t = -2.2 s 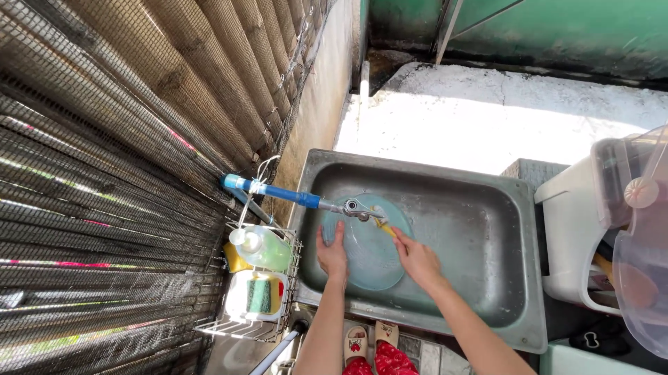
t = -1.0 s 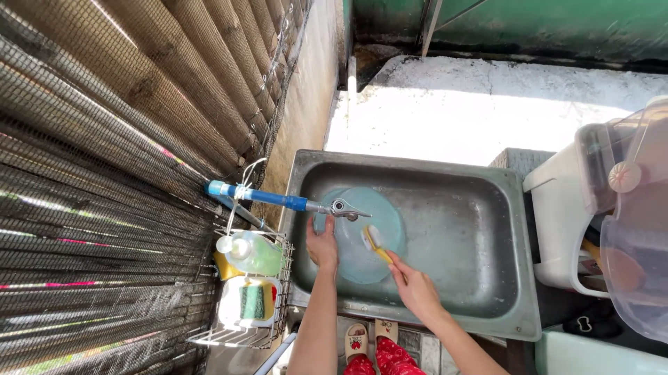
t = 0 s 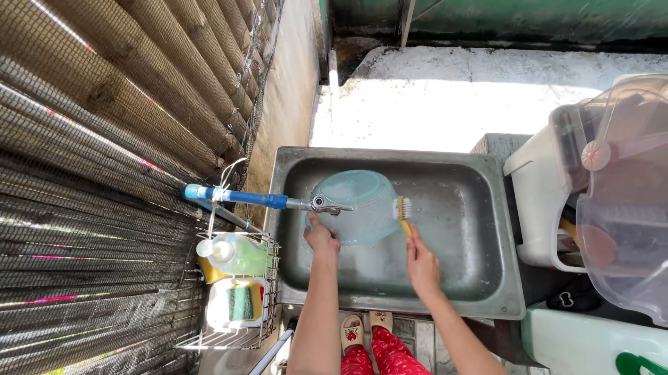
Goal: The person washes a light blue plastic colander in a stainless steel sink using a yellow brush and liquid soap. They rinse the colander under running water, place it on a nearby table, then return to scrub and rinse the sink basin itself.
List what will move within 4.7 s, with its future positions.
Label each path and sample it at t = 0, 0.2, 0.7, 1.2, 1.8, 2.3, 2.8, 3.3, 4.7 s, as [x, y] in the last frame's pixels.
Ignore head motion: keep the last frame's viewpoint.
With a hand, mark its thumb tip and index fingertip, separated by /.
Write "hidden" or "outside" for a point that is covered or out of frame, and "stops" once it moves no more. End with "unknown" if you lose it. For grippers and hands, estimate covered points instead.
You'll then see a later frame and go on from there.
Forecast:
light blue plastic colander: [353, 208] [361, 218] [385, 213] [390, 228] [381, 215] [377, 210] [369, 210] [379, 230] [381, 230]
yellow scrub brush: [408, 231] [424, 244] [458, 226] [386, 249] [415, 233] [398, 245] [397, 237] [390, 224] [374, 248]
left hand: [309, 209]/[306, 226] [328, 212]/[320, 218] [366, 228]/[355, 213] [352, 241]/[338, 220] [342, 227]/[341, 216] [340, 220]/[340, 213] [334, 220]/[333, 206] [336, 240]/[333, 233] [338, 238]/[335, 231]
right hand: [407, 242]/[407, 226] [424, 240]/[423, 233] [454, 234]/[459, 228] [387, 259]/[383, 249] [415, 240]/[407, 222] [398, 252]/[399, 253] [402, 247]/[395, 239] [388, 229]/[385, 219] [379, 254]/[371, 243]

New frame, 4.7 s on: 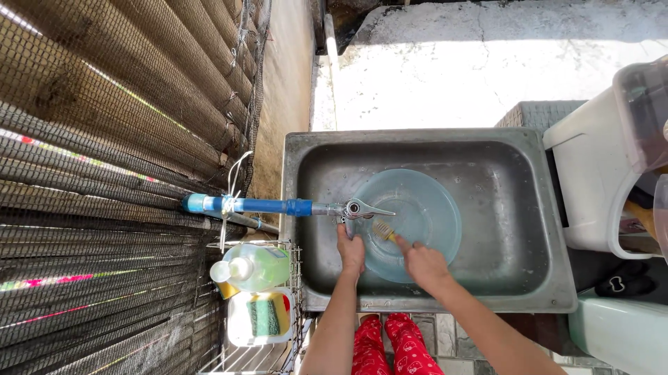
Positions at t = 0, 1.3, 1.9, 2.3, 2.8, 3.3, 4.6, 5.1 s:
light blue plastic colander: [406, 224] [401, 208] [416, 209] [411, 216] [411, 227] [420, 227] [415, 201] [413, 196]
yellow scrub brush: [402, 246] [419, 256] [392, 250] [387, 236] [384, 222] [397, 248] [392, 238] [386, 238]
left hand: [359, 235]/[355, 227] [356, 218]/[351, 208] [366, 229]/[369, 231] [359, 221]/[356, 210] [357, 229]/[354, 219] [367, 206]/[366, 205] [372, 221]/[371, 218] [369, 216]/[368, 213]
right hand: [409, 253]/[397, 240] [418, 264]/[411, 253] [385, 242]/[383, 235] [387, 242]/[378, 225] [388, 233]/[375, 216] [394, 243]/[394, 232] [389, 234]/[384, 223] [385, 240]/[381, 224]

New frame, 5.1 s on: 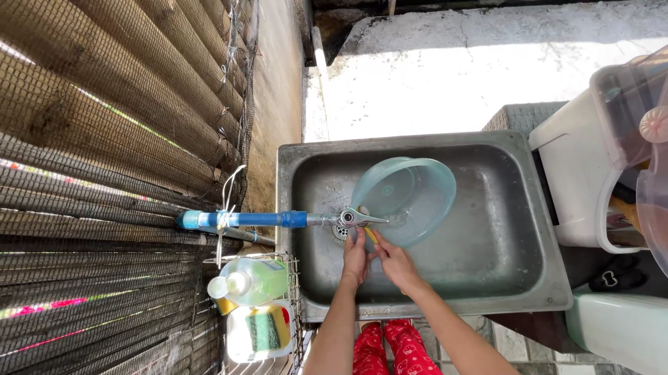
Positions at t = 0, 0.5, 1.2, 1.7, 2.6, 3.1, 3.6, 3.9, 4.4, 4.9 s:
light blue plastic colander: [403, 202] [397, 202] [400, 202] [403, 197] [400, 186] [390, 190] [397, 193] [394, 199] [382, 194] [380, 199]
yellow scrub brush: [379, 246] [405, 244] [407, 239] [401, 227] [401, 243] [409, 244] [377, 246] [412, 232] [447, 232] [451, 248]
left hand: [361, 224]/[360, 222] [355, 225]/[356, 224] [357, 227]/[355, 222] [363, 225]/[362, 221] [359, 219]/[353, 211] [348, 222]/[339, 208] [356, 223]/[352, 216] [352, 226]/[344, 219] [351, 224]/[343, 217] [340, 226]/[323, 227]
right hand: [378, 248]/[373, 232] [403, 251]/[397, 238] [409, 248]/[402, 234] [394, 242]/[383, 226] [395, 248]/[390, 251] [410, 247]/[407, 228] [376, 244]/[374, 227] [415, 241]/[410, 216] [447, 247]/[444, 214] [430, 225]/[440, 217]

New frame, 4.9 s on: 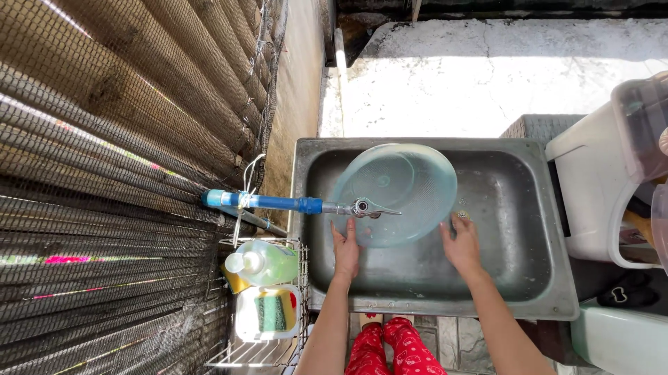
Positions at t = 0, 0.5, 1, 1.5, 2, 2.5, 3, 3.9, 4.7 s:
light blue plastic colander: [394, 195] [407, 214] [377, 218] [387, 225] [383, 224] [374, 223] stops
yellow scrub brush: [462, 245] [468, 259] [468, 259] [468, 259] [468, 259] [463, 249] [431, 236] [418, 243] [427, 222]
left hand: [353, 217]/[335, 218] [396, 264]/[410, 267] [339, 237]/[355, 235] [349, 233]/[353, 231] [335, 230]/[338, 228] [326, 230]/[330, 230] [342, 225]/[329, 236] [360, 215]/[323, 226] [371, 221]/[327, 220]
right hand: [441, 225]/[452, 217] [440, 209]/[445, 185] [399, 225]/[408, 206] [407, 221]/[416, 198] [353, 228]/[353, 208] [454, 241]/[467, 228] [431, 237]/[424, 224] [416, 230]/[408, 227] [427, 222]/[422, 212]

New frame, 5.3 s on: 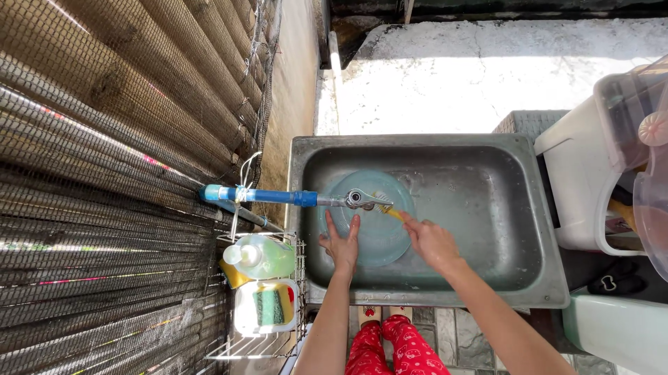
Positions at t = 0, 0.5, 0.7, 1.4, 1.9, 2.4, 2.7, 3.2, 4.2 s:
light blue plastic colander: [366, 218] [368, 218] [367, 221] [371, 221] [373, 224] [371, 224] [380, 226] [404, 215] [418, 207]
yellow scrub brush: [405, 220] [421, 209] [428, 238] [426, 219] [432, 211] [446, 221] [390, 172] [394, 193] [455, 166]
left hand: [358, 216]/[326, 213] [359, 223]/[327, 213] [355, 226]/[325, 219] [356, 223]/[326, 219] [363, 233]/[325, 225] [357, 236]/[325, 222] [366, 240]/[331, 219] [405, 223]/[367, 195] [391, 197]/[386, 207]
right hand: [406, 229]/[399, 219] [423, 218]/[419, 207] [432, 249]/[428, 236] [422, 219]/[421, 214] [433, 215]/[428, 207] [443, 224]/[435, 213] [386, 176]/[378, 172] [390, 200]/[379, 191] [447, 167]/[452, 167]

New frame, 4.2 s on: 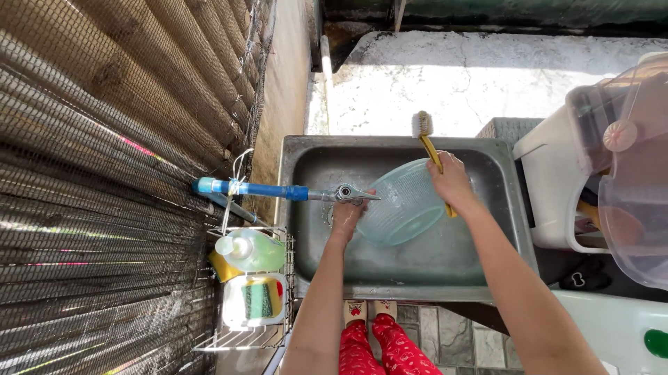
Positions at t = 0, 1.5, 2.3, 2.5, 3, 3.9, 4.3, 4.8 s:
light blue plastic colander: [402, 202] [382, 204] [376, 191] [377, 199] [385, 209] [386, 216] [385, 212] [391, 236]
yellow scrub brush: [435, 161] [406, 179] [411, 218] [367, 241] [420, 181] [422, 220] [386, 241] [401, 183]
left hand: [376, 193]/[371, 202] [353, 195]/[351, 202] [343, 206]/[332, 183] [346, 209]/[344, 198] [341, 217]/[341, 218] [344, 223]/[347, 218] [340, 219]/[341, 217] [335, 238]/[332, 224]
right hand: [429, 164]/[434, 164] [382, 191]/[394, 183] [406, 227]/[400, 212] [358, 233]/[355, 223] [416, 184]/[398, 173] [419, 224]/[410, 208] [385, 246]/[374, 239] [393, 192]/[394, 198]

